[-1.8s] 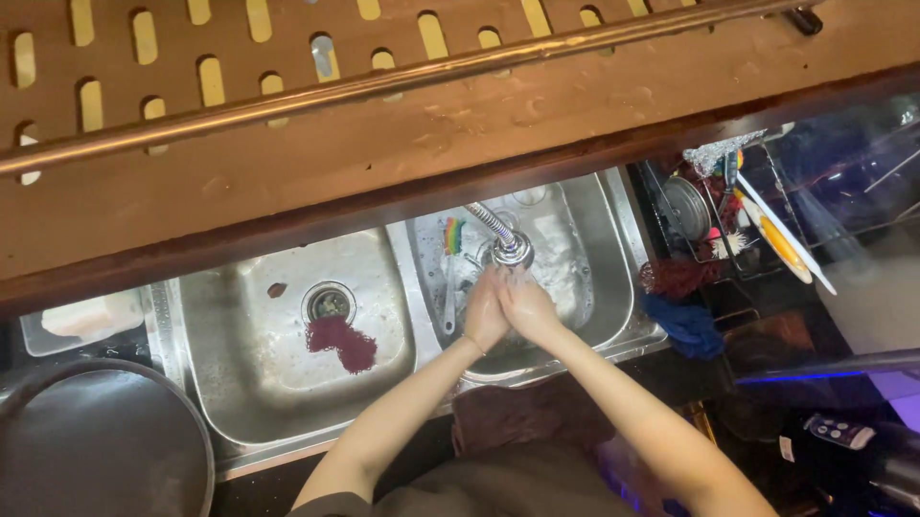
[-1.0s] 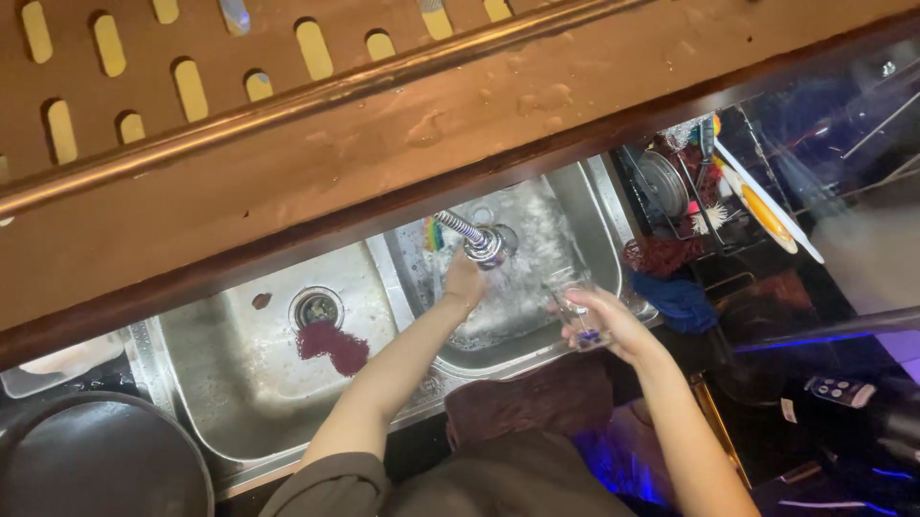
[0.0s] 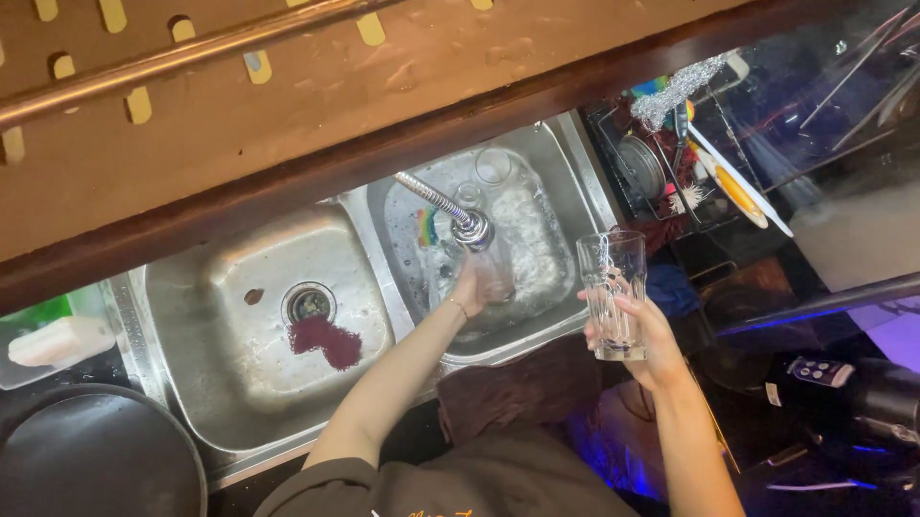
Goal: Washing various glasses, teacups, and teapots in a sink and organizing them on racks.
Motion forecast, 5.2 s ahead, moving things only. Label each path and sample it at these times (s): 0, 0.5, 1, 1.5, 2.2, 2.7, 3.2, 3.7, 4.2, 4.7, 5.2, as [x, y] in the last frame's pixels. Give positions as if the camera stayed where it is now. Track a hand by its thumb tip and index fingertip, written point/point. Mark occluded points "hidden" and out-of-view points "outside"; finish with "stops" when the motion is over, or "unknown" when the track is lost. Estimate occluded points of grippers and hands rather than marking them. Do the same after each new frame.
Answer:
clear faceted drinking glass: [614, 294] [658, 291] outside outside hidden hidden hidden hidden hidden hidden hidden
clear faceted drinking glass: [493, 270] [500, 256] [505, 247] [498, 250] [485, 300] [466, 290] [477, 268] [487, 283] [510, 303] [525, 301] [552, 315]
small clear drinking glass: [469, 195] [469, 195] [469, 195] [469, 195] [469, 195] [469, 195] [469, 195] hidden hidden hidden [479, 262]
left hand: [470, 239]/[506, 251] [512, 278]/[492, 244] [523, 271]/[486, 226] [514, 279]/[482, 233] [497, 273]/[499, 258] [490, 293]/[482, 254] [495, 295]/[458, 249] [482, 217]/[477, 186] [466, 239]/[459, 211] [488, 282]/[485, 280] [432, 225]/[430, 221]
right hand: [621, 297]/[598, 278] [650, 386]/[692, 227] unknown

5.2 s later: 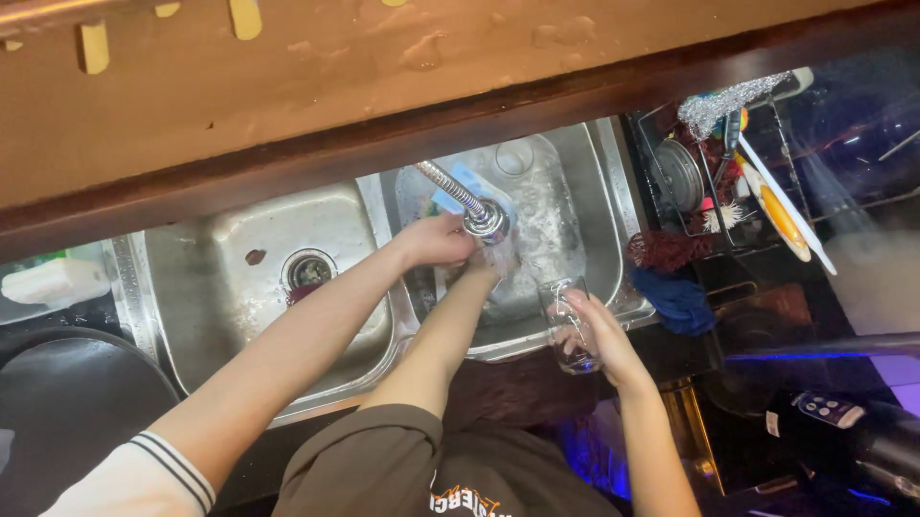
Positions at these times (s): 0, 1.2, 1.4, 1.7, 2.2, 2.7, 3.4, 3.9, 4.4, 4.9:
clear faceted drinking glass: [569, 326] [596, 321] [608, 254] [625, 211] hidden outside hidden hidden hidden hidden
small clear drinking glass: [499, 258] [508, 256] [502, 222] [525, 209] [525, 248] [515, 243] [512, 262] [500, 248] [448, 274] [430, 291]
tall clear glass: [515, 161] [515, 161] [515, 161] [515, 161] [515, 161] [515, 161] [515, 161] [519, 194] [517, 254] [515, 260]
left hand: [455, 215]/[454, 211] [527, 279]/[499, 232] [528, 244]/[483, 199] [539, 229]/[518, 201] [546, 260]/[518, 215] [533, 259]/[512, 217] [526, 260]/[510, 246] [524, 261]/[492, 226] [444, 251]/[457, 246] [421, 279]/[416, 264]
right hand: [576, 299]/[560, 296] [629, 311]/[581, 280] [617, 259]/[575, 243] unknown

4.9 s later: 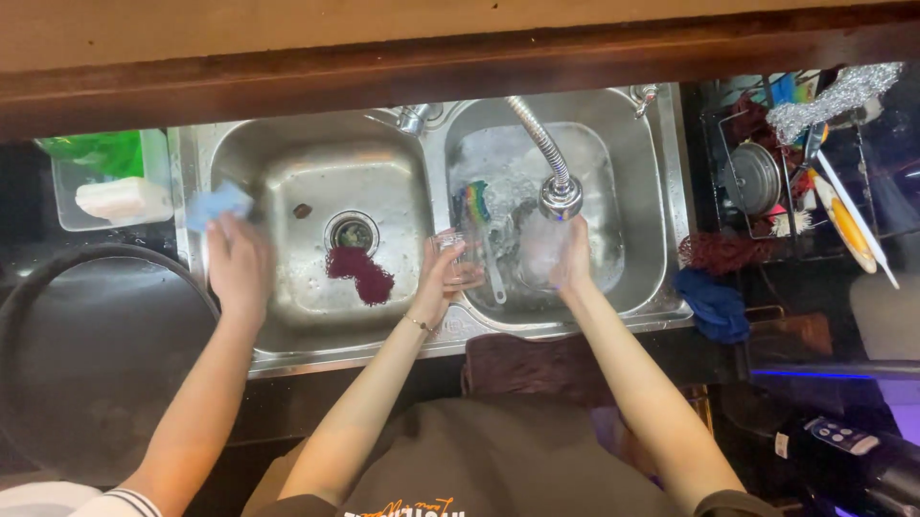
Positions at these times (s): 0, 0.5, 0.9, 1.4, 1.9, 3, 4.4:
small clear drinking glass: [461, 260] [458, 259] [463, 259] [461, 262] [463, 262] [467, 261] [503, 263]
left hand: [457, 247]/[451, 234] [454, 248]/[451, 233] [459, 247]/[453, 232] [460, 249]/[453, 233] [461, 249]/[453, 233] [464, 251]/[457, 234] [500, 252]/[509, 232]
right hand: [575, 212]/[546, 207] [526, 241]/[567, 196] [519, 242]/[593, 190] [544, 231]/[552, 209] [536, 232]/[554, 199] [535, 239]/[565, 211] [581, 209]/[548, 213]

